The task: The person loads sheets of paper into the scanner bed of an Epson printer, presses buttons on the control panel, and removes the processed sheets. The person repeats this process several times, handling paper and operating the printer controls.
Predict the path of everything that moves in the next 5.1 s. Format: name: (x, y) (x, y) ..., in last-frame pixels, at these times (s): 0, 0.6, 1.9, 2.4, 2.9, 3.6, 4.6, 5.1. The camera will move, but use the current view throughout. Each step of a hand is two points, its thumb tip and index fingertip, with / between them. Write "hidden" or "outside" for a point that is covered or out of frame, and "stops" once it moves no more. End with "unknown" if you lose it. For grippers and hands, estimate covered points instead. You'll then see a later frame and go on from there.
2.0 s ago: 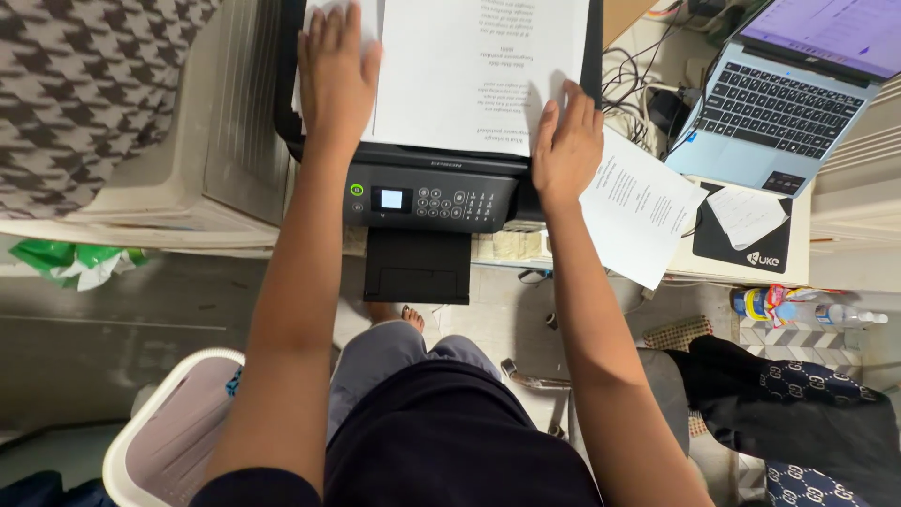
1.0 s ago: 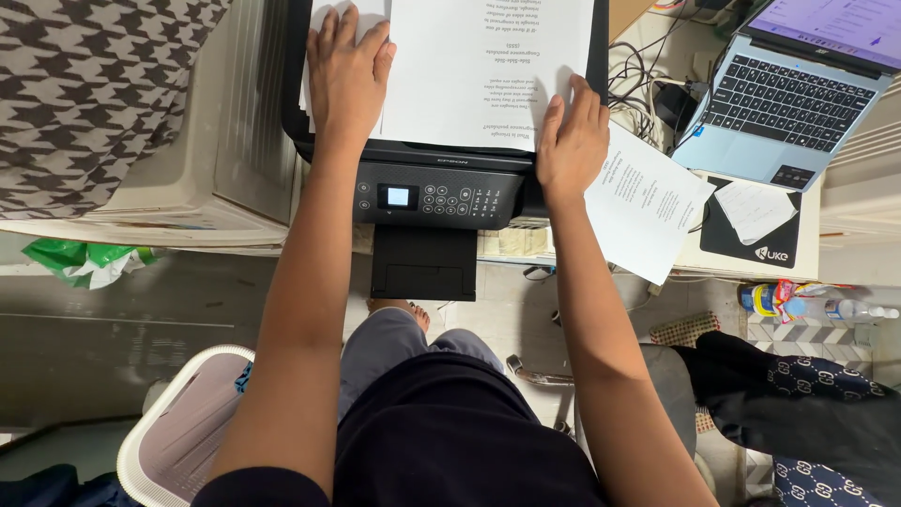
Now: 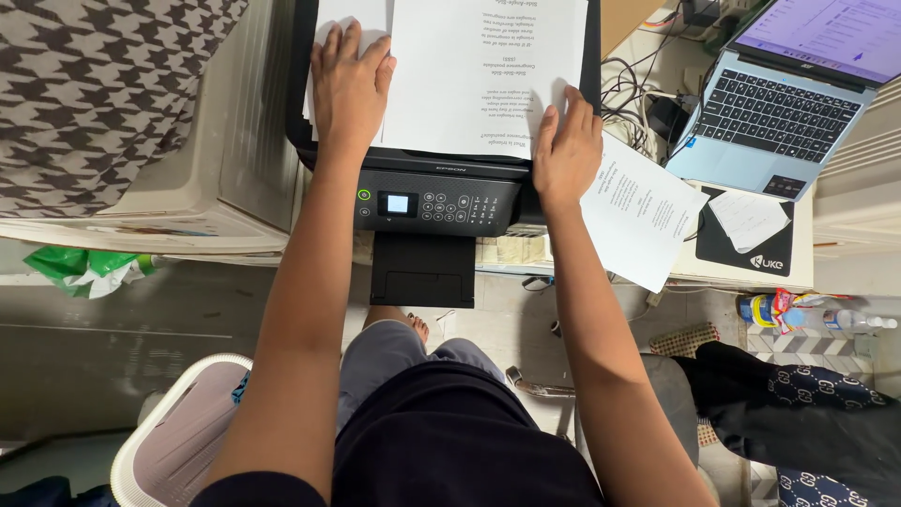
stack of printed sheets: (479, 73) (479, 73) (479, 73) (484, 82) (485, 85) (476, 113) stops
left hand: (393, 60)/(386, 39) (392, 60)/(384, 39) (394, 61)/(384, 39) (403, 60)/(391, 40) (394, 53)/(382, 54) (368, 102)/(371, 86) (346, 249)/(344, 223) (351, 250)/(350, 222)

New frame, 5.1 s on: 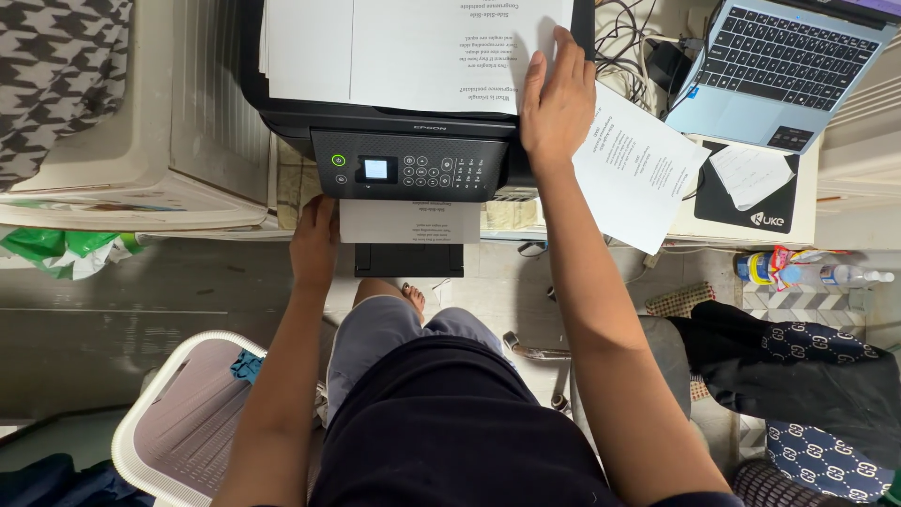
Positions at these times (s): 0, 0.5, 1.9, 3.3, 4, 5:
printed paper copy: (411, 223) (410, 232) outside outside outside outside
left hand: (334, 221)/(330, 191) (337, 224)/(341, 200) outside (483, 107)/(480, 26) outside outside
right hand: (538, 53)/(559, 30) (538, 53)/(558, 30) (539, 73)/(546, 65) (515, 98)/(549, 44) (520, 90)/(544, 55) (562, 28)/(581, 16)

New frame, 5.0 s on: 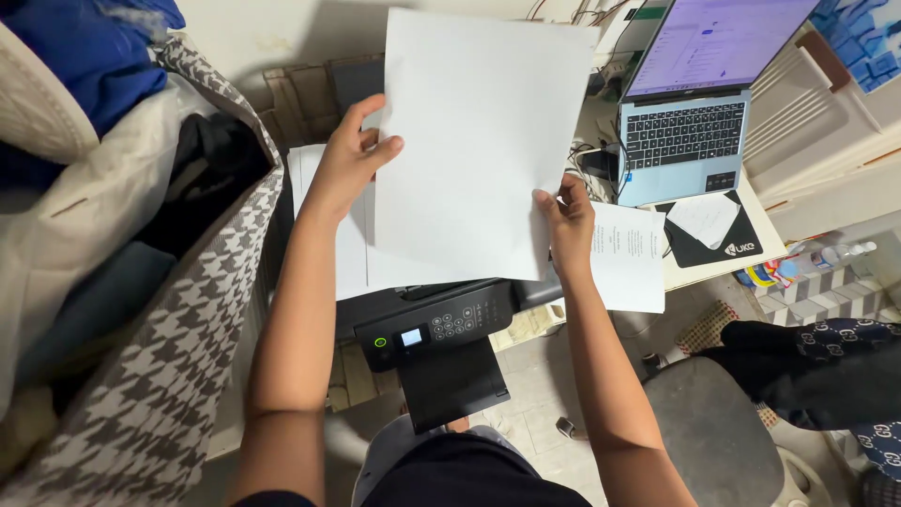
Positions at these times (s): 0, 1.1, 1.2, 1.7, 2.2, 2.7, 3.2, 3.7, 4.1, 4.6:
printed paper copy: (479, 148) (354, 30) (360, 39) (354, 53) hidden hidden hidden hidden hidden hidden
stack of printed sheets: (359, 253) (359, 253) (359, 253) (359, 253) (359, 253) (431, 216) (434, 218) (431, 216) (431, 207) (428, 197)
left hand: (383, 134)/(377, 107) (315, 81)/(311, 76) (319, 97)/(315, 87) (310, 85)/(273, 75) (345, 171)/(329, 155) (477, 366)/(457, 320) (488, 353)/(472, 307) (354, 207)/(335, 192) (360, 219)/(335, 199) (361, 216)/(347, 202)
right hand: (537, 191)/(546, 176) (510, 199)/(536, 177) (510, 199)/(536, 177) (508, 199)/(533, 175) (499, 195)/(513, 172) (502, 195)/(507, 175) (501, 196)/(507, 173) (495, 197)/(503, 169) stops

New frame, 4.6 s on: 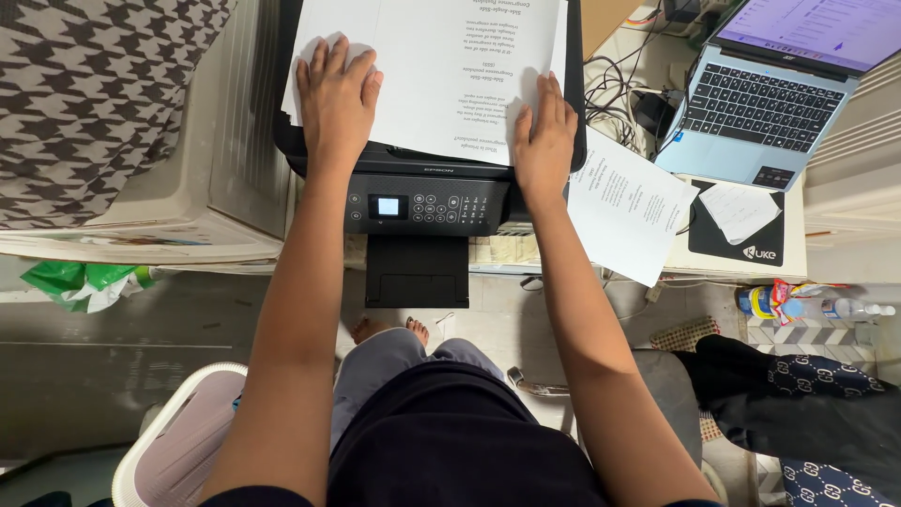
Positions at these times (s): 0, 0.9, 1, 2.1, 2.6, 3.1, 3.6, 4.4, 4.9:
left hand: (379, 75)/(370, 55) (376, 74)/(365, 57) (375, 74)/(364, 56) (377, 76)/(367, 56) (380, 76)/(367, 55) (379, 74)/(367, 54) (379, 73)/(366, 53) (377, 74)/(367, 56) (355, 60)/(351, 40)
right hand: (526, 111)/(543, 78) (525, 106)/(545, 78) (524, 105)/(544, 77) (525, 107)/(540, 82) (525, 107)/(540, 80) (525, 106)/(540, 81) (525, 105)/(540, 80) (528, 103)/(544, 80) (487, 165)/(510, 114)

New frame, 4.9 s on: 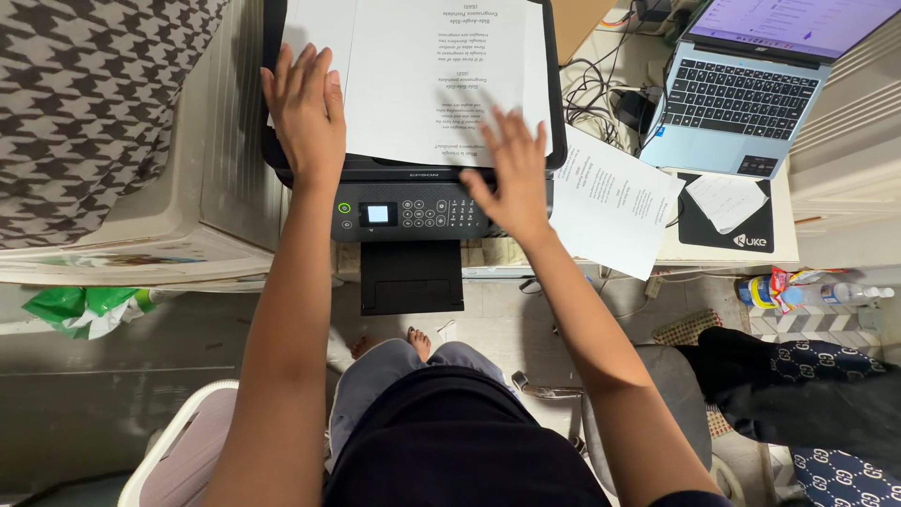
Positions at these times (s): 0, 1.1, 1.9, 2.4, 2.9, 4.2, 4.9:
original sheet with dark text: hidden hidden hidden hidden hidden (435, 155) (410, 263)
black Epson scanner lid: (420, 169) (420, 169) (420, 169) (420, 169) (412, 145) (411, 135) (406, 177)
left hand: (333, 76)/(327, 56) (333, 80)/(327, 63) (318, 112)/(318, 89) (340, 146)/(343, 127) (408, 183)/(406, 160) (386, 144)/(379, 145) (331, 246)/(334, 247)
right hand: (468, 170)/(486, 119) (451, 187)/(453, 138) (452, 184)/(454, 138) (453, 184)/(453, 138) (461, 162)/(465, 108) (463, 154)/(468, 91) (461, 184)/(474, 134)

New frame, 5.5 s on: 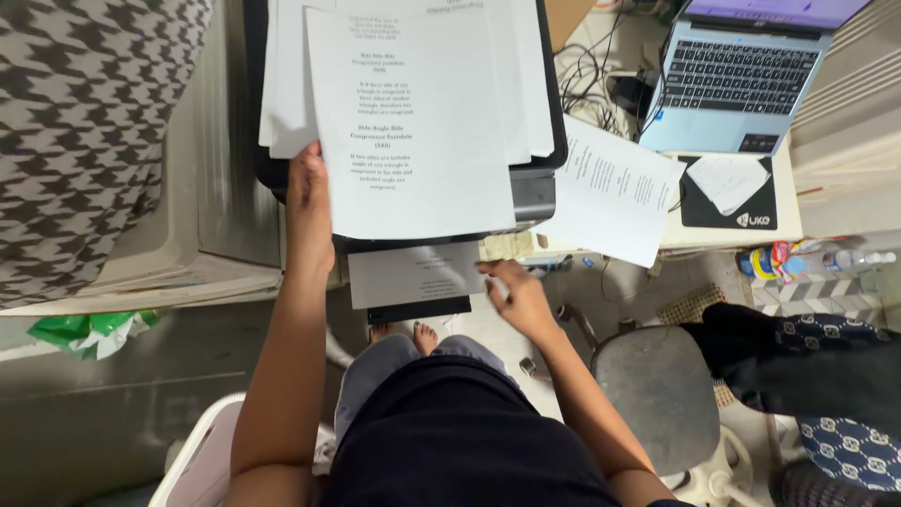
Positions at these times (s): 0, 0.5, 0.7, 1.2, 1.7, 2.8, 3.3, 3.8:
printed paper copy: (417, 275) (418, 271) (419, 271) (414, 292) (450, 296) outside stops
original sheet with dark text: (411, 120) (407, 141) (392, 139) (365, 134) (399, 120) (427, 102) (417, 93) (417, 93)
left hand: (315, 163)/(324, 147) (339, 187)/(315, 143) (318, 182)/(316, 151) (293, 173)/(281, 143) (284, 175)/(276, 135) (359, 167)/(337, 130) (321, 256)/(325, 237) (367, 352)/(379, 310)
right hand: (492, 282)/(486, 262) (491, 300)/(475, 263) (494, 297)/(470, 274) (495, 316)/(470, 302) (554, 157)/(554, 164) outside unknown

